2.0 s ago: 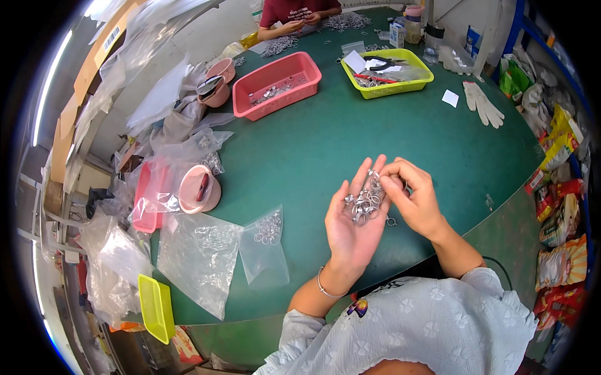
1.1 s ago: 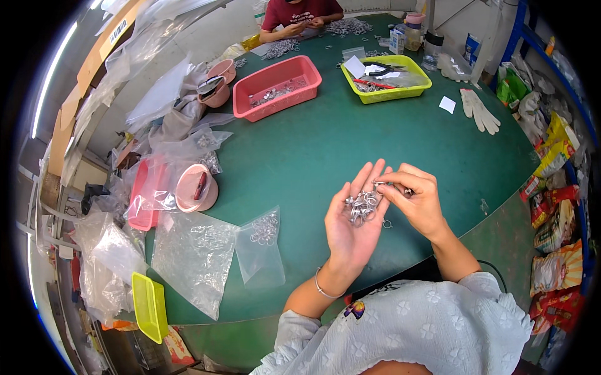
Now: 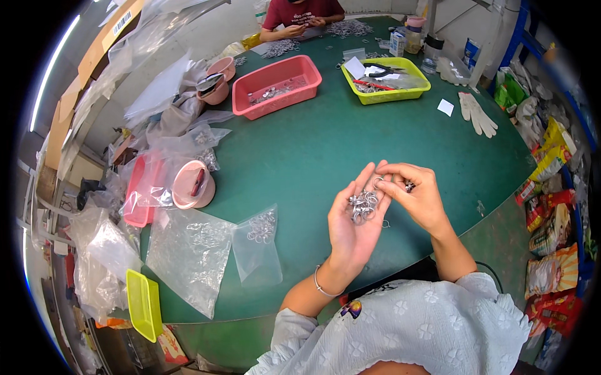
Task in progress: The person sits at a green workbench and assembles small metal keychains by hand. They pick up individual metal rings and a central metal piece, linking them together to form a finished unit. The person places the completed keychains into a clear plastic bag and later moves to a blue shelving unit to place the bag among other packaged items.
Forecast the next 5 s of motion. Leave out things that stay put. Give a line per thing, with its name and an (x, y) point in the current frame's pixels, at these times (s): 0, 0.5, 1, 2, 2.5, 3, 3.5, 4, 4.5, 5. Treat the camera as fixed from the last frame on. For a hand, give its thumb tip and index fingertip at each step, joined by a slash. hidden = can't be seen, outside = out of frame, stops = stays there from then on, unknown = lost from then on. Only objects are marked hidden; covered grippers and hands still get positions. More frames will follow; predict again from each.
handful of silver metal rings: (408, 186) (407, 179) (401, 195) (402, 198) (406, 198) (403, 199) (402, 199) (401, 200) (404, 196) (404, 195)
left hand: (353, 183)/(373, 164) (347, 183)/(367, 161) (349, 183)/(367, 162) (345, 182)/(364, 159) (340, 182)/(360, 157) (341, 183)/(360, 158) (342, 184)/(361, 161) (344, 185)/(365, 164) (347, 186)/(367, 165) (351, 185)/(365, 165)
right hand: (385, 182)/(383, 175) (413, 159)/(404, 158) (376, 198)/(374, 188) (374, 199)/(373, 190) (397, 170)/(390, 175) (397, 172)/(393, 175) (399, 168)/(388, 177) (393, 170)/(382, 181) (395, 171)/(386, 178) (399, 165)/(392, 179)

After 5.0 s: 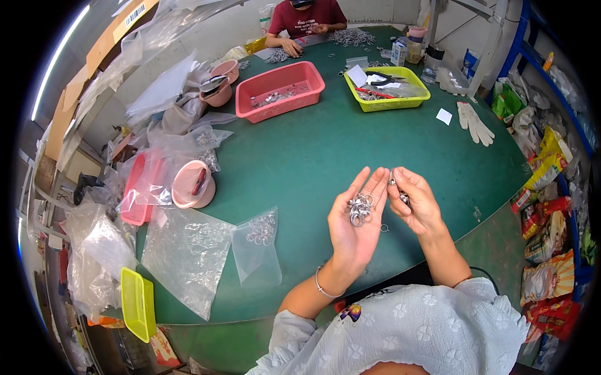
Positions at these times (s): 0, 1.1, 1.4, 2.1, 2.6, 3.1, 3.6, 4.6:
bunch of silver metal rings: (360, 209) (359, 191) (354, 187) (322, 191) (317, 191) (324, 192) (332, 189) (333, 193)
handful of silver metal rings: (404, 198) (406, 208) (406, 204) (329, 138) (354, 180) (356, 185) (370, 160) (365, 165)
left hand: (354, 187)/(368, 168) (375, 179)/(380, 187) (364, 173)/(370, 179) (305, 175)/(313, 161) (295, 175)/(310, 146) (307, 170)/(322, 146) (315, 170)/(331, 148) (324, 167)/(334, 158)
right hand: (400, 169)/(393, 182) (396, 180)/(388, 183) (397, 177)/(388, 180) (317, 120)/(308, 124) (330, 187)/(322, 170) (334, 185)/(327, 176) (346, 159)/(344, 157) (360, 140)/(354, 148)

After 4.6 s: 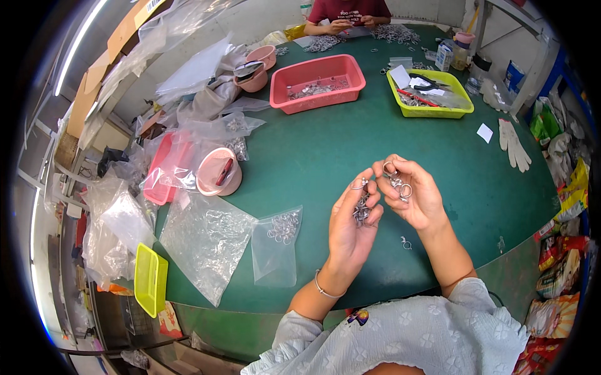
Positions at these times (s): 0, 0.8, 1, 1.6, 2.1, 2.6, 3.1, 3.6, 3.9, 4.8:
bunch of silver metal rings: (362, 210) (357, 208) (351, 204) (355, 200) (360, 194) (362, 192) (354, 192) (352, 206) (353, 209) (351, 212)
handful of silver metal rings: (400, 186) (405, 188) (406, 194) (397, 190) (398, 192) (409, 187) (398, 186) (405, 188) (391, 201) (394, 195)
left hand: (357, 182)/(368, 172) (346, 181)/(365, 174) (333, 184)/(344, 161) (339, 185)/(352, 157) (371, 193)/(364, 166) (373, 193)/(364, 165) (364, 192)/(354, 165) (359, 190)/(353, 159) (344, 186)/(356, 159) (353, 194)/(348, 158)
right hand: (398, 158)/(391, 166) (397, 164)/(382, 168) (396, 172)/(383, 177) (371, 191)/(371, 189) (375, 183)/(377, 180) (404, 158)/(396, 165) (377, 183)/(376, 175) (408, 161)/(393, 162) (364, 207)/(361, 195) (370, 189)/(364, 183)

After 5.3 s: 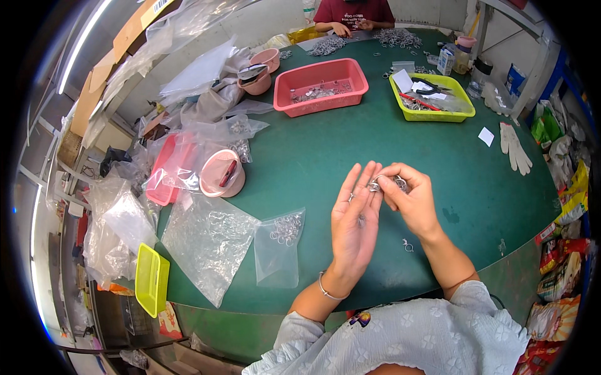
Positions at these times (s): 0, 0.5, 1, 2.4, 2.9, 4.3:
bunch of silver metal rings: (359, 211) (361, 199) (364, 191) (353, 216) (356, 217) (369, 190)
handful of silver metal rings: (400, 184) (403, 181) (406, 185) (382, 202) (382, 208) (396, 191)
left hand: (366, 191)/(358, 165) (371, 192)/(370, 178) (364, 189)/(364, 178) (349, 189)/(355, 168) (353, 190)/(361, 169) (358, 183)/(369, 181)
right hand: (381, 179)/(379, 177) (382, 180)/(382, 178) (405, 157)/(406, 172) (361, 212)/(357, 200) (367, 211)/(363, 208) (376, 189)/(374, 183)

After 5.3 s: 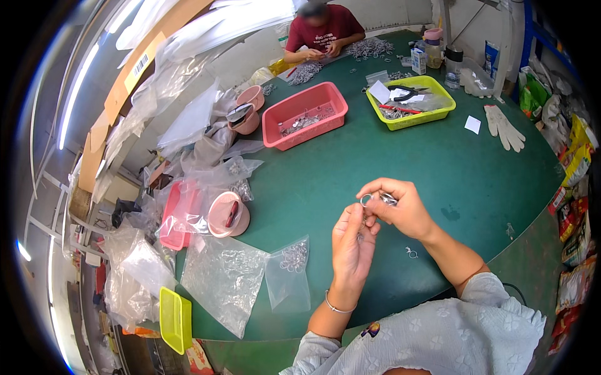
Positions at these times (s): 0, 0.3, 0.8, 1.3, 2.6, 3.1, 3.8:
bunch of silver metal rings: (360, 234) (352, 231) (353, 226) (361, 220) hidden hidden hidden
handful of silver metal rings: (388, 199) (388, 208) (377, 218) (387, 209) (384, 203) (392, 210) (391, 212)
left hand: (352, 206)/(363, 206) (338, 206)/(350, 192) (343, 206)/(350, 187) (354, 209)/(354, 195) (355, 209)/(350, 189) (359, 209)/(349, 189) (352, 209)/(347, 195)
right hand: (368, 197)/(363, 200) (376, 182)/(366, 196) (360, 220)/(358, 215) (374, 190)/(366, 192) (364, 201)/(354, 194) (371, 189)/(359, 194) (372, 189)/(359, 198)

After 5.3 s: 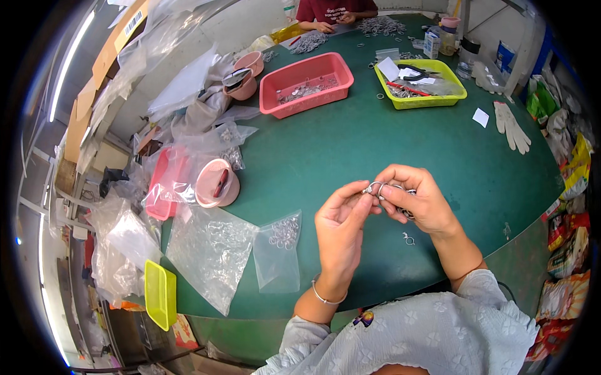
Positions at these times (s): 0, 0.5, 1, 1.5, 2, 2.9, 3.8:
handful of silver metal rings: (405, 202) (405, 206) (408, 207) (407, 208) (404, 211) (396, 211) (397, 178)
left hand: (364, 197)/(366, 181) (360, 199)/(364, 185) (367, 206)/(366, 188) (364, 201)/(368, 191) (350, 195)/(366, 195) (366, 202)/(371, 188) (334, 192)/(315, 167)
right hand: (383, 188)/(373, 188) (388, 196)/(372, 184) (390, 199)/(381, 198) (387, 205)/(377, 197) (397, 186)/(383, 191) (387, 198)/(370, 196) (376, 181)/(372, 184)

